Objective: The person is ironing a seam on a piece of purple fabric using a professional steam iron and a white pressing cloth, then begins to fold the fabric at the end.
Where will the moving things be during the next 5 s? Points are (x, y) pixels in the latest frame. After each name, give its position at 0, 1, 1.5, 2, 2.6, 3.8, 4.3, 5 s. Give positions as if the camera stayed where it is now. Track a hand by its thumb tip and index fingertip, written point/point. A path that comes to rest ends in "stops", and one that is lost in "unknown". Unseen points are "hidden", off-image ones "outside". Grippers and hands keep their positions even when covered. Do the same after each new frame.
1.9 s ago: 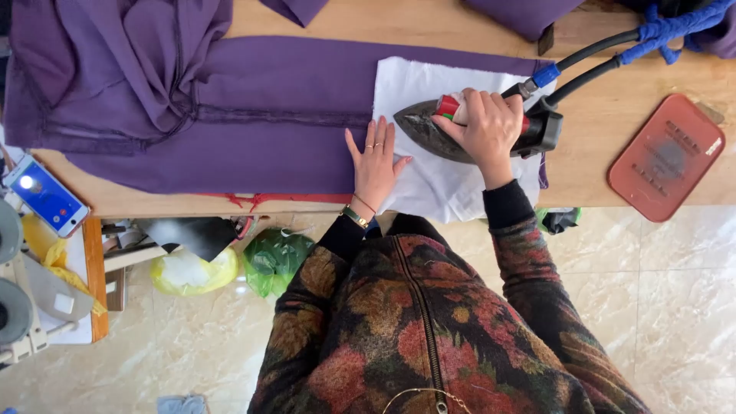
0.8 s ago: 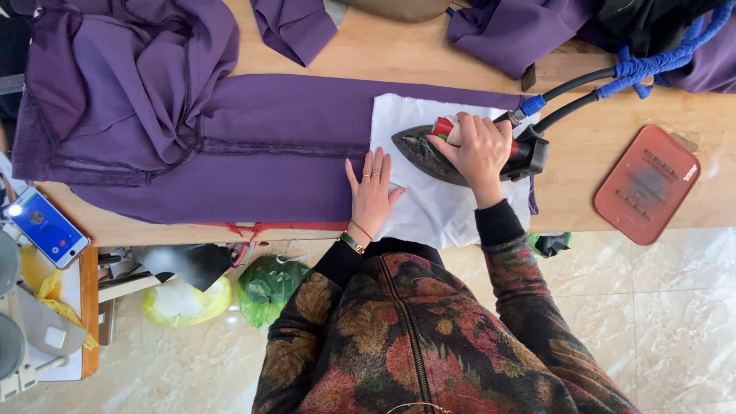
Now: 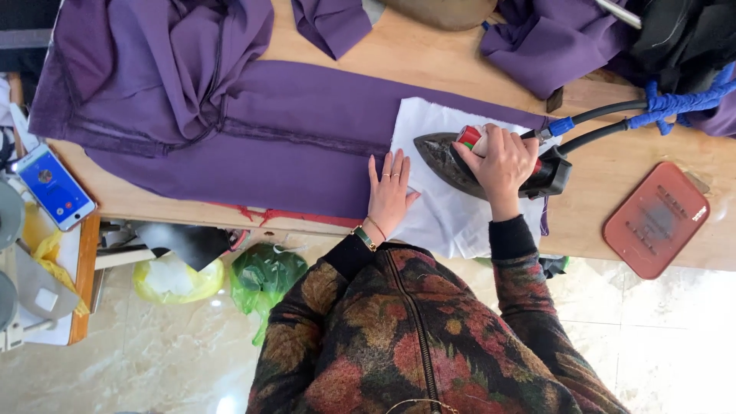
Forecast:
right hand: (453, 141)/(488, 131) (454, 139)/(489, 130) (455, 139)/(491, 130) (456, 137)/(491, 129) (456, 139)/(490, 131) (457, 139)/(491, 130) (454, 133)/(492, 126) (457, 112)/(493, 114)

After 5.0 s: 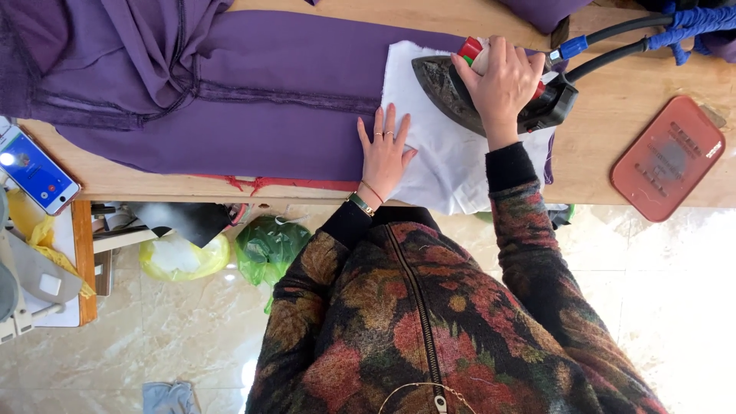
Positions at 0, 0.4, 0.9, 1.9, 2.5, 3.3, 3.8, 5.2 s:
steam iron: (492, 92) (492, 87) (493, 83) (490, 125) (484, 119) (471, 110) (500, 117) (492, 111)
left hand: (416, 149)/(409, 114) (418, 149)/(409, 113) (421, 150)/(408, 115) (414, 140)/(395, 108) (381, 123)/(355, 102) (362, 118)/(338, 100) (425, 130)/(416, 107) (444, 135)/(430, 142)
right hand: (450, 51)/(490, 51) (453, 38)/(491, 45) (452, 38)/(493, 40) (444, 125)/(480, 100) (435, 113)/(471, 96) (420, 105)/(455, 82) (450, 114)/(487, 89) (448, 95)/(481, 79)

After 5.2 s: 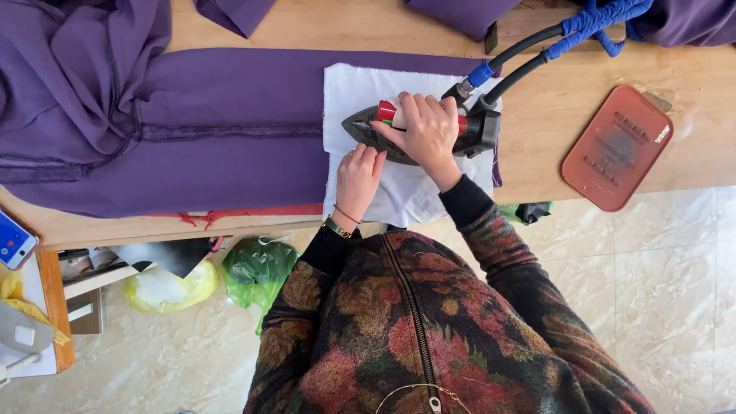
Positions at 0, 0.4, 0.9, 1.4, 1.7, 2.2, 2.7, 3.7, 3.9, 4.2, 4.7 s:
steam iron: (420, 130) (417, 130) (400, 127) (393, 126) (391, 124) (442, 141) (444, 137) (399, 130) stops
left hand: (386, 154)/(375, 161) (373, 158)/(363, 162) (365, 146)/(352, 145) (310, 152)/(299, 146) (317, 153)/(297, 139) (371, 150)/(348, 127) (372, 149)/(349, 128) (352, 143)/(328, 128) (347, 146)/(324, 132) (345, 149)/(324, 136) (342, 155)/(324, 141)
right hand: (376, 119)/(404, 102) (372, 121)/(400, 103) (358, 118)/(381, 98) (343, 121)/(374, 100) (339, 121)/(370, 97) (398, 141)/(428, 114) (399, 135)/(429, 111) (350, 122)/(378, 99) stops

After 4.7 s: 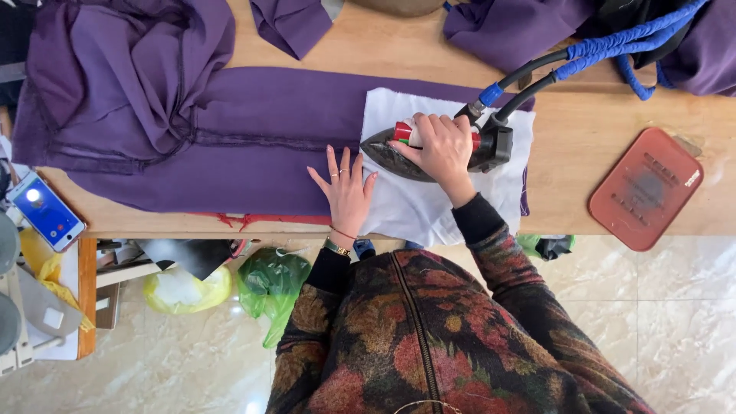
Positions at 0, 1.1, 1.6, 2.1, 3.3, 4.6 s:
steam iron: (435, 148) (428, 150) (427, 147) (429, 149) (441, 148) (462, 165)
right hand: (391, 140)/(418, 121) (388, 139)/(417, 123) (386, 139)/(414, 120) (391, 143)/(417, 125) (401, 139)/(427, 119) (423, 160)/(450, 140)

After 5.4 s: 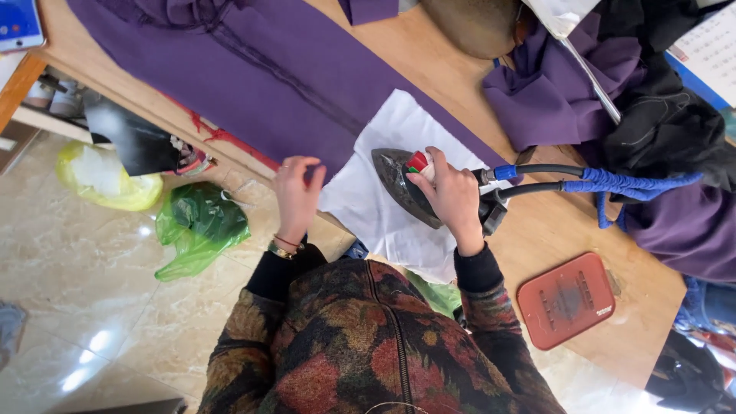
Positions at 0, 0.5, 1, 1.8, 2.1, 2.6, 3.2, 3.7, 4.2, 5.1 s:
steam iron: (437, 190) (432, 183) (432, 176) (435, 183) (434, 185) (441, 223) (452, 249) (411, 158) (370, 135) (363, 127)
white pressing cloth: (408, 187) (408, 187) (408, 187) (411, 186) (414, 184) (424, 183) (408, 170) (336, 110) (318, 94) (312, 97)
left hand: (320, 165)/(316, 165) (317, 126)/(320, 121) (362, 112)/(363, 100) (392, 108)/(390, 96) (399, 109)/(395, 106) (400, 150)/(399, 145) (371, 112)/(375, 111) (260, 43)/(264, 47) (285, 89)/(275, 65) (255, 72)/(240, 46)
right hand: (409, 177)/(430, 155) (403, 165)/(432, 154) (406, 150)/(437, 153) (413, 169)/(434, 156) (413, 171)/(429, 161) (419, 212)/(436, 203) (438, 240)/(457, 229) (396, 150)/(415, 133) (343, 126)/(372, 104) (332, 118)/(364, 102)

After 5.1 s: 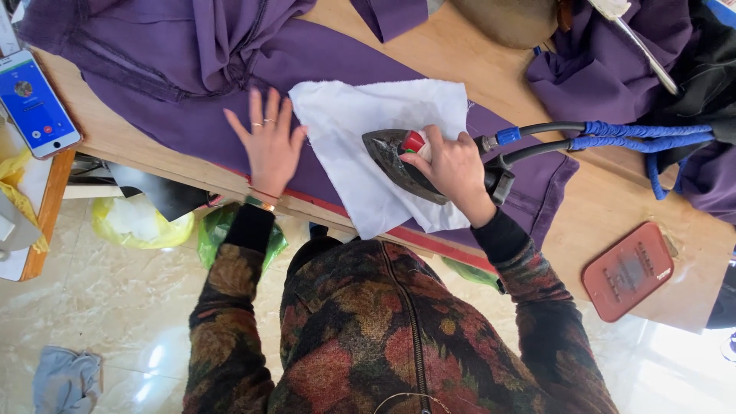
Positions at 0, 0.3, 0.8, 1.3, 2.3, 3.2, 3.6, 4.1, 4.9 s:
steam iron: (434, 164) (400, 152) (400, 153) (406, 157) (417, 156) (424, 155) (381, 138) (369, 131) (395, 141)
white pressing cloth: (383, 149) (383, 149) (383, 149) (383, 149) (403, 151) (390, 152) stops
left hand: (307, 124)/(287, 101) (328, 139)/(313, 119) (289, 112)/(276, 93) (303, 125)/(294, 109) (343, 142)/(342, 138) (303, 129)/(294, 105) (270, 113)/(261, 93) stops
right hand: (401, 161)/(429, 137) (363, 145)/(393, 121) (364, 149)/(391, 124) (369, 153)/(396, 131) (384, 154)/(407, 129) (378, 143)/(409, 121) (339, 123)/(373, 102) (326, 119)/(359, 96) (357, 134)/(384, 113)

